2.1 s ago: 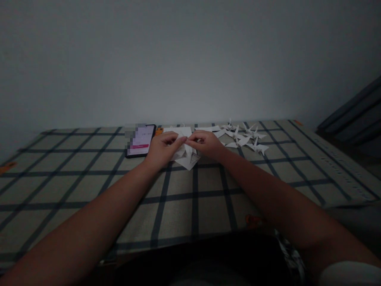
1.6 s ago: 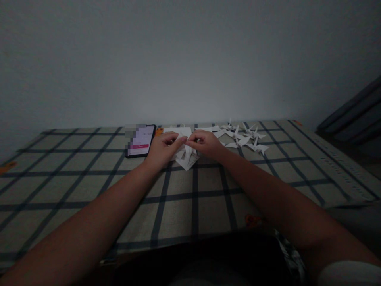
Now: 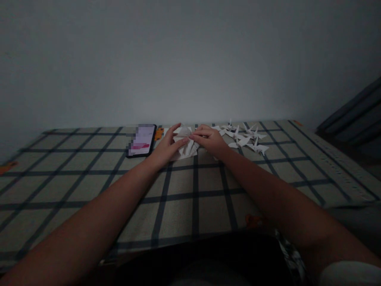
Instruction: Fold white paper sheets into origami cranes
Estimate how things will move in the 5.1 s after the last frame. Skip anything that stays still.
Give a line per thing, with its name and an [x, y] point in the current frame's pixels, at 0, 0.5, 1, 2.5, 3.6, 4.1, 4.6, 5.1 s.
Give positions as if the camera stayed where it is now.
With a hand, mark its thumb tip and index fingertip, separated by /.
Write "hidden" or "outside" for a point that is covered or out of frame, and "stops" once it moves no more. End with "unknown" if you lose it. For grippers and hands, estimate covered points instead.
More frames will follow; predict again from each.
left hand: [187, 139]/[182, 125] [186, 142]/[182, 125] [189, 140]/[186, 140] [191, 141]/[187, 144] [189, 141]/[189, 141] [190, 141]/[188, 142] stops

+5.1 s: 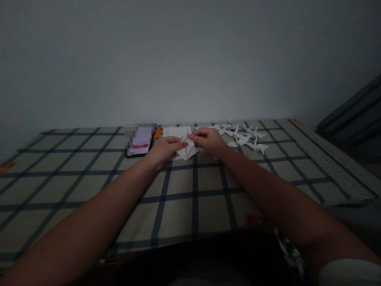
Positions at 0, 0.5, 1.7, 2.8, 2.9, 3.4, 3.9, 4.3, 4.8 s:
left hand: [191, 144]/[187, 144] [192, 147]/[188, 147] [189, 141]/[186, 143] [190, 141]/[190, 141] [189, 141]/[189, 139] [187, 139]/[186, 142] [184, 137]/[184, 138] [181, 135]/[182, 137] [186, 136]/[184, 128]
right hand: [188, 138]/[190, 140] [189, 137]/[188, 140] [188, 138]/[188, 139] [187, 140]/[192, 141] [187, 141]/[193, 143] [186, 143]/[191, 145] [186, 145]/[189, 146] [185, 147]/[191, 147] [187, 139]/[189, 140]

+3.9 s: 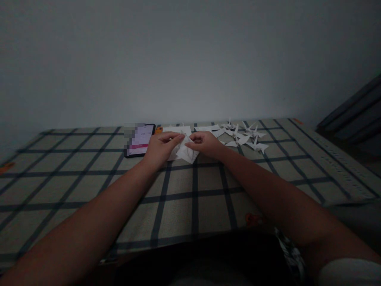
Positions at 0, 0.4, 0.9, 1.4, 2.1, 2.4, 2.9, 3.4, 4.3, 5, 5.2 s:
partly folded white origami paper: [186, 150] [186, 150] [188, 143] [188, 141] [190, 138] [190, 138] [190, 138] [185, 139] [182, 140] [183, 133] [180, 134]
left hand: [184, 137]/[184, 138] [181, 135]/[181, 137] [186, 135]/[184, 128] [189, 143]/[187, 129] [192, 144]/[190, 130] [192, 146]/[190, 131] [191, 147]/[188, 129] [184, 138]/[180, 128] [183, 136]/[178, 125] [184, 134]/[185, 130] [180, 135]/[182, 130]
right hand: [185, 145]/[189, 146] [185, 147]/[190, 147] [187, 139]/[189, 140] [187, 138]/[189, 135] [190, 134]/[199, 137] [191, 132]/[200, 136] [190, 134]/[198, 137] [188, 137]/[188, 127] [185, 141]/[189, 143] [183, 149]/[182, 138] [185, 149]/[181, 138]

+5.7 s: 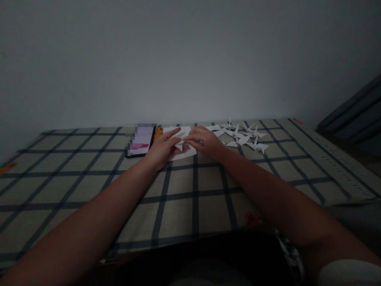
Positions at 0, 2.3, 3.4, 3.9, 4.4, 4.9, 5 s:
left hand: [183, 139]/[183, 130] [188, 142]/[187, 141] [186, 143]/[184, 137] [186, 144]/[185, 138] [189, 145]/[189, 135] [187, 145]/[188, 133] [188, 145]/[188, 132]
right hand: [187, 143]/[183, 143] [189, 141]/[185, 139] [191, 147]/[187, 147] [187, 146]/[181, 132] [185, 148]/[186, 129] stops

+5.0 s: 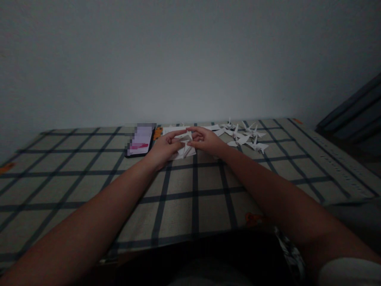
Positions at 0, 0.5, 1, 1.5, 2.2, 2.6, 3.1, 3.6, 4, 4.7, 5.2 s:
partly folded white origami paper: [186, 143] [186, 142] [185, 142] [185, 143] [186, 148] [185, 150] [183, 151] [183, 150] [183, 147] [185, 143] [185, 139]
left hand: [188, 145]/[188, 131] [189, 144]/[187, 131] [187, 145]/[185, 131] [188, 145]/[188, 138] [188, 138]/[185, 142] [187, 138]/[184, 140] [186, 138]/[183, 139] [183, 135]/[182, 137] [181, 133]/[181, 135] [186, 135]/[185, 135] [180, 130]/[184, 129]
right hand: [188, 145]/[184, 131] [189, 145]/[184, 130] [189, 144]/[185, 130] [189, 139]/[189, 141] [186, 141]/[187, 142] [187, 142]/[187, 145] [186, 143]/[186, 145] [185, 145]/[187, 147] [185, 146]/[188, 149] [188, 137]/[185, 137] [190, 134]/[190, 133]

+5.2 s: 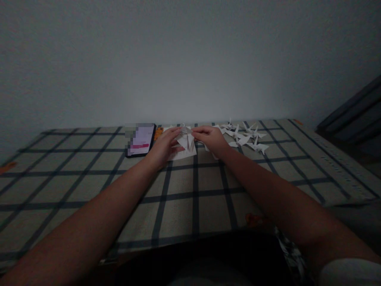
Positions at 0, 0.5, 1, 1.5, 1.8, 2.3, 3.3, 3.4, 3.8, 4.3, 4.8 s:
left hand: [181, 130]/[184, 130] [180, 129]/[186, 132] [182, 132]/[187, 135] [185, 133]/[188, 137] [188, 136]/[188, 139] [186, 136]/[183, 138] [186, 135]/[184, 137] [187, 136]/[185, 137] [188, 136]/[185, 139] [189, 138]/[184, 142] [189, 141]/[184, 147]
right hand: [191, 135]/[190, 133] [192, 132]/[193, 132] [189, 133]/[193, 135] [189, 137]/[192, 141] [190, 134]/[193, 142] [188, 138]/[188, 137] [188, 136]/[189, 135] [188, 136]/[190, 137] [189, 136]/[191, 139] stops

